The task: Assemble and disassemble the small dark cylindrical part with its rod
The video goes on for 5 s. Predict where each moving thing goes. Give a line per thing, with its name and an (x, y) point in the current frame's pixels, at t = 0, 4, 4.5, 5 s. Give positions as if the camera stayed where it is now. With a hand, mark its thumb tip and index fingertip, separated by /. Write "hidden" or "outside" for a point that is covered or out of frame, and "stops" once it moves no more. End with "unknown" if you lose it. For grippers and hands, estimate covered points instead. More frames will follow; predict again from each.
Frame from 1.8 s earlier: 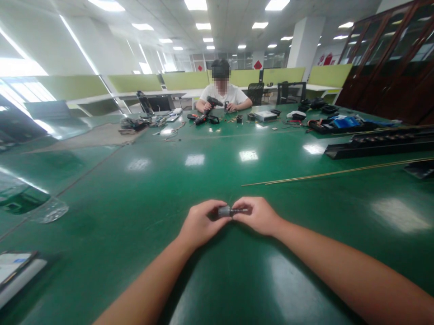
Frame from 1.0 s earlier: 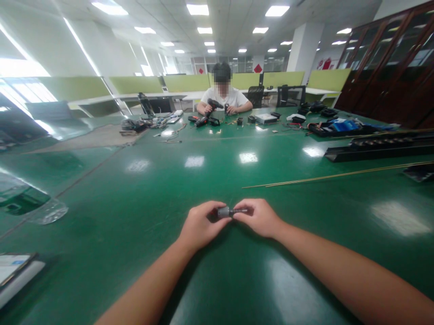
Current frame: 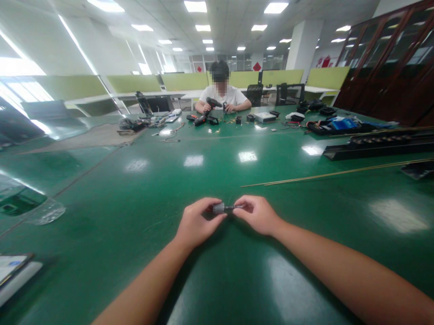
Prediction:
right hand: (234, 211)/(234, 210) (230, 223)/(239, 229) stops

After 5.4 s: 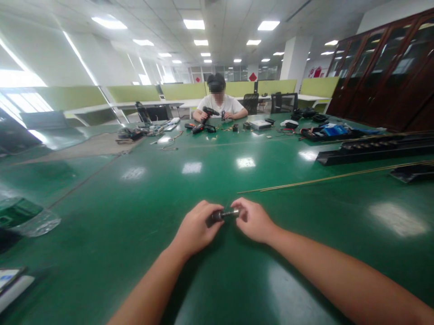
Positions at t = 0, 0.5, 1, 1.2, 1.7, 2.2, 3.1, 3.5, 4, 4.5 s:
left hand: (220, 221)/(224, 211) (224, 225)/(225, 216) (224, 226)/(227, 216) (226, 226)/(228, 216) (227, 226)/(228, 216) (225, 226)/(226, 215) (224, 225)/(226, 213) stops
right hand: (239, 221)/(232, 210) (236, 224)/(231, 215) (233, 225)/(229, 215) (233, 225)/(229, 216) (231, 223)/(228, 220) (231, 222)/(229, 219) (231, 221)/(229, 219) (231, 221)/(229, 219) (230, 222)/(230, 217) (231, 221)/(231, 215)

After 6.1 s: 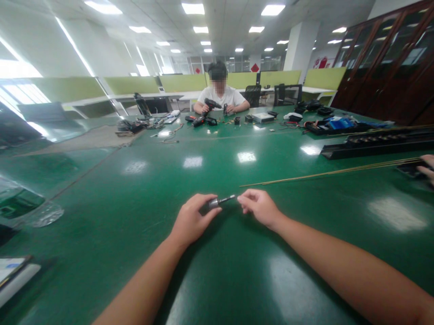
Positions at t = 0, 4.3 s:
small dark cylindrical part with rod: (214, 203) (166, 231)
left hand: (219, 210)/(217, 199) (184, 233)/(181, 220)
right hand: (237, 199)/(240, 204) (230, 214)/(232, 213)

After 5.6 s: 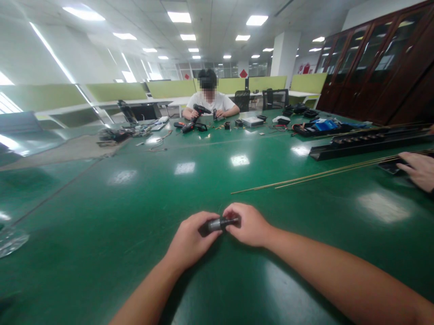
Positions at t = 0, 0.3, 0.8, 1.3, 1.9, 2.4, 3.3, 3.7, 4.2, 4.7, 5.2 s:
small dark cylindrical part with rod: (216, 225) (214, 225) (213, 216) (211, 219) (217, 220) (215, 223) (216, 224) (216, 223) (215, 223) stops
left hand: (218, 230)/(220, 221) (216, 227)/(218, 223) (217, 221)/(215, 211) (212, 223)/(215, 214) (219, 226)/(221, 213) (220, 229)/(219, 220) (219, 229)/(220, 220) (219, 229)/(219, 219) (218, 228)/(219, 218) (217, 227)/(218, 217) (217, 226)/(217, 215)

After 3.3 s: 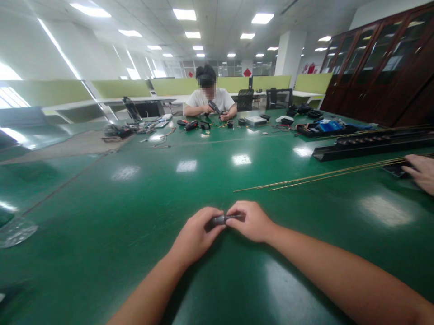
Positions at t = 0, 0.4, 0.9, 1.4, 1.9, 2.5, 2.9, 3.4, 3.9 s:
small dark cylindrical part with rod: (219, 220) (219, 220) (218, 219) (217, 218) (216, 217) (214, 215) (212, 214) (211, 213) (207, 211)
left hand: (222, 225)/(223, 217) (221, 225)/(222, 216) (221, 225)/(222, 215) (220, 223)/(221, 213) (220, 222)/(220, 211) (218, 221)/(218, 210) (217, 220)/(217, 209) (215, 219)/(214, 208) (212, 215)/(210, 206)
right hand: (228, 221)/(226, 220) (229, 221)/(227, 219) (229, 221)/(227, 218) (228, 219)/(227, 217) (228, 218)/(227, 216) (230, 216)/(229, 214) (230, 216)/(230, 214) (230, 215)/(230, 214) (237, 198)/(238, 212)

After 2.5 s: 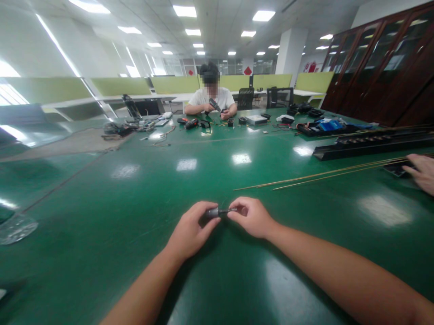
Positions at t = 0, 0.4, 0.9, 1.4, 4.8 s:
left hand: (218, 219)/(218, 208) (217, 218)/(217, 207) (215, 217)/(214, 206) (212, 213)/(210, 204) unknown
right hand: (229, 214)/(229, 212) (230, 214)/(230, 213) (230, 214)/(230, 212) (237, 197)/(237, 210) (222, 230)/(227, 229)

